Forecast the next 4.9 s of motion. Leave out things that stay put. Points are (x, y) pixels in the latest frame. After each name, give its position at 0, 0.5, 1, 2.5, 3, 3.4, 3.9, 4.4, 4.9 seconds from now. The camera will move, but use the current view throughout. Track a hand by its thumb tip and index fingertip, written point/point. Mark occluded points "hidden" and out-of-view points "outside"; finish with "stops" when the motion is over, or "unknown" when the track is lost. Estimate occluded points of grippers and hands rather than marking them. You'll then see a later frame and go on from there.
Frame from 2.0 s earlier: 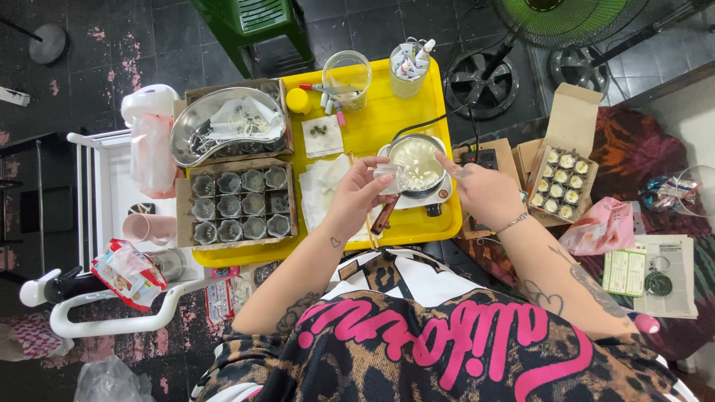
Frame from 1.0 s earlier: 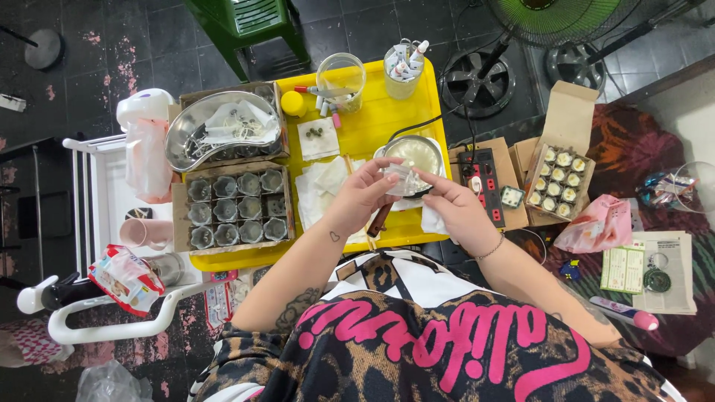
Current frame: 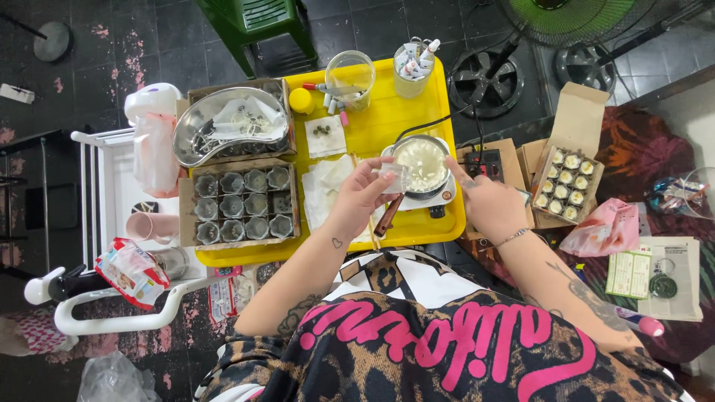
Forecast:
small clear faceted glass: (391, 179) (366, 187) (264, 177) (283, 199) stops
small clear faceted glass: (280, 226) (280, 226) (280, 226) (280, 226) (280, 226) (280, 226) (280, 226) (285, 232) (250, 230)
crumpled white tissue: (462, 221) (480, 220) (449, 227) (454, 237) stops
left hand: (389, 175)/(392, 161) (390, 198)/(375, 168) (290, 188)/(272, 164) (306, 210)/(295, 189) (313, 211)/(292, 185) (308, 237)/(284, 215) (314, 239)/(288, 228) (312, 240)/(291, 226) (291, 224)/(274, 209)
right hand: (466, 192)/(448, 157) (481, 200)/(479, 194) (441, 207)/(433, 189) (450, 215)/(439, 203) (452, 217)/(441, 205) (449, 217)/(438, 204) (446, 219)/(433, 208) (450, 218)/(437, 207) (451, 215)/(440, 204)

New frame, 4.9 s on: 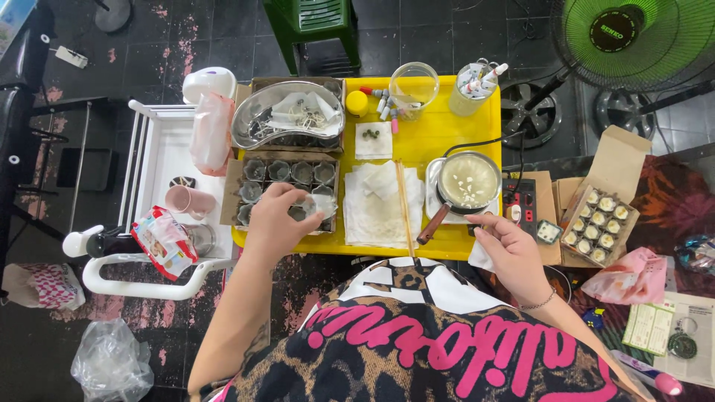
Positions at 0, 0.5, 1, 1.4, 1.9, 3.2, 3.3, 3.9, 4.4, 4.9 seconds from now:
small clear faceted glass: (320, 205) (439, 172) (449, 174) (451, 175) (451, 183) (452, 187) (453, 187) (449, 189) (441, 179) (442, 178)
crumpled white tissue: (480, 255) (457, 247) (451, 234) (456, 234) (452, 236) (456, 230) (454, 230) (456, 238) (453, 241) (447, 234)
left hand: (320, 215)/(305, 198) (434, 177)/(428, 156) (447, 179)/(436, 162) (443, 181)/(437, 163) (444, 194)/(439, 172) (439, 208)/(443, 189) (440, 209)/(444, 190) (438, 207)/(439, 189) (425, 168)/(429, 165) (425, 167)/(427, 165)
right hand: (478, 233)/(468, 221) (449, 230)/(469, 180) (439, 217)/(462, 168) (445, 211)/(453, 177) (440, 215)/(459, 173) (442, 221)/(457, 175) (442, 220)/(457, 176) (444, 223)/(454, 184) (445, 228)/(463, 180) (435, 228)/(457, 179)

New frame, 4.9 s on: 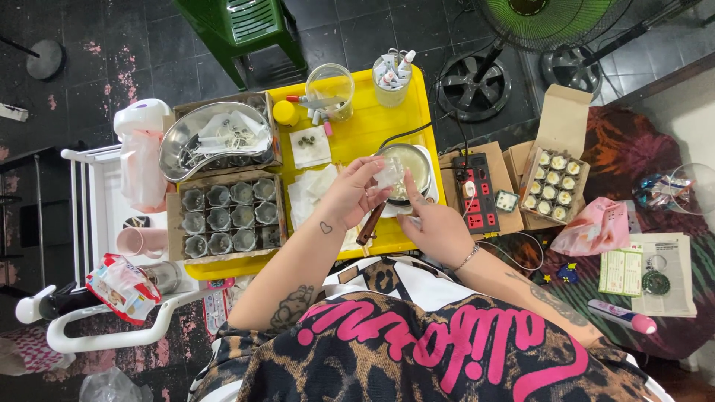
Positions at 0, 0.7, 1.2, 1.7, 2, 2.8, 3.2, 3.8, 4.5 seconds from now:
crumpled white tissue: (412, 223) (420, 228) (416, 224) (428, 228) (419, 226) (434, 219) (435, 216) (436, 210) hidden
left hand: (377, 163)/(381, 160) (392, 174)/(387, 160) (394, 171)/(390, 161) (395, 175)/(392, 160) (402, 186)/(396, 166) (371, 171)/(383, 162) (367, 166)/(380, 159) (375, 166)/(387, 156) (381, 165)/(391, 157)
right hand: (400, 220)/(410, 168) (409, 215)/(418, 166) (401, 218)/(414, 167) (417, 208)/(422, 169) (406, 219)/(422, 168) (423, 207)/(422, 166) (440, 197)/(423, 160) (431, 202)/(424, 166) (417, 206)/(404, 172)

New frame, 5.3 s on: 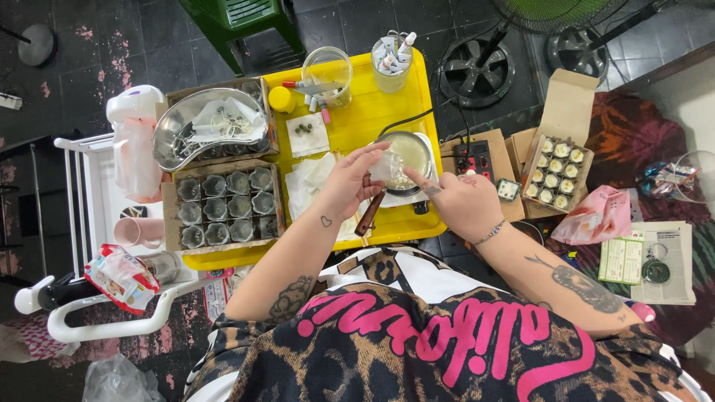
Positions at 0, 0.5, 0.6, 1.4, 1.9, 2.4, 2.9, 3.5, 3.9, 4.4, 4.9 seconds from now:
crumpled white tissue: hidden (437, 208) (431, 205) (443, 206) (433, 204) (420, 199) (424, 206) (432, 209) (437, 210) (442, 211) (456, 209)
left hand: (375, 154)/(386, 145) (376, 153)/(388, 145) (379, 153)/(390, 143) (392, 163)/(397, 144) (381, 155)/(390, 142) (380, 158)/(388, 146) (387, 167)/(393, 149) (391, 167)/(396, 148) (399, 171)/(398, 147) (387, 163)/(382, 140) (384, 168)/(379, 147)
right hand: (442, 190)/(405, 167) (430, 193)/(422, 155) (426, 197)/(415, 159) (429, 188)/(413, 172) (430, 188)/(420, 166) (412, 197)/(407, 150) (417, 191)/(411, 162) (423, 183)/(416, 163) (428, 182)/(416, 162) (433, 186)/(421, 162) (446, 176)/(426, 150)

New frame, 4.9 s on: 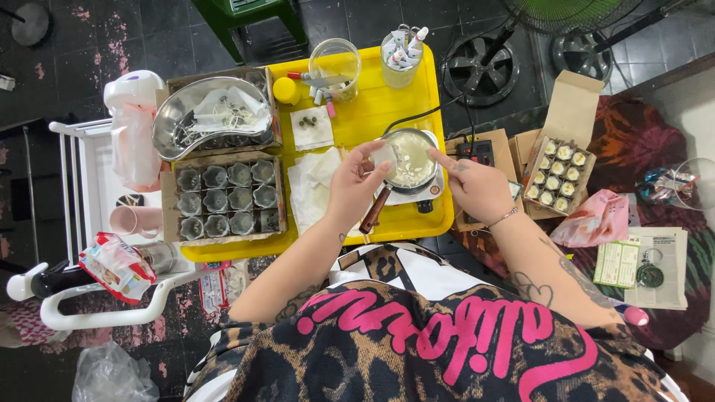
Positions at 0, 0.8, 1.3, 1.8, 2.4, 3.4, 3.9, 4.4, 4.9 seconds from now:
small clear faceted glass: (383, 157) (391, 162) (390, 168) (394, 170) (404, 177) (407, 171) (368, 180) (327, 182) (313, 188)
crumpled white tissue: (458, 211) (482, 208) (435, 215) (429, 210) (426, 175) (448, 168) (388, 185) (362, 175) (328, 189)
left hand: (387, 167)/(383, 145) (390, 169)/(387, 144) (377, 151)/(396, 153) (385, 158)/(399, 154) (415, 192)/(406, 162) (406, 177)/(398, 157) (367, 190)/(369, 165) (307, 177)/(322, 163) (300, 190)/(308, 169)
right hand: (449, 177)/(430, 150) (470, 178)/(446, 161) (425, 201)/(422, 158) (419, 200)/(421, 153) (443, 168)/(445, 139) (463, 164)/(459, 137) (392, 191)/(390, 166) (374, 163)/(369, 142) (338, 190)/(335, 162)

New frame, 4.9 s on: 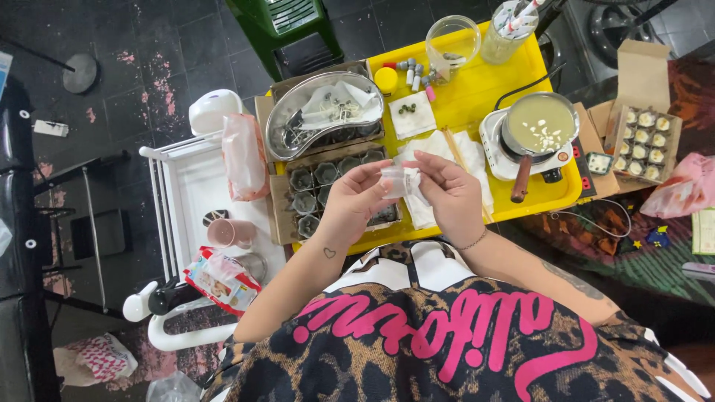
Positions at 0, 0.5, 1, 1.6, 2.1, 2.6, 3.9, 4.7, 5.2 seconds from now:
small clear faceted glass: (394, 182) (403, 168) (402, 177) (383, 212) (388, 211) (382, 209) stops
small clear faceted glass: (354, 218) (354, 218) (354, 218) (354, 218) (354, 218) (354, 218) (356, 213) (354, 209) (402, 170)
crumpled white tissue: (411, 181) (424, 169) (421, 177) (463, 215) (456, 224) (454, 220) (447, 223) (451, 222) (475, 227)
left hand: (385, 184)/(388, 164) (405, 184)/(398, 159) (403, 195)/(407, 181) (387, 221)/(392, 203) (398, 223)/(391, 193) (364, 220)/(354, 208) (367, 226)/(348, 218) (364, 217)/(341, 215) (389, 181)/(389, 175)
right hand: (421, 180)/(416, 154) (437, 160)/(432, 140) (420, 186)/(423, 155) (464, 204)/(458, 191) (456, 215)/(449, 204) (453, 205)/(448, 196) (444, 209)/(437, 200) (447, 210)/(440, 200) (473, 221)/(456, 196)

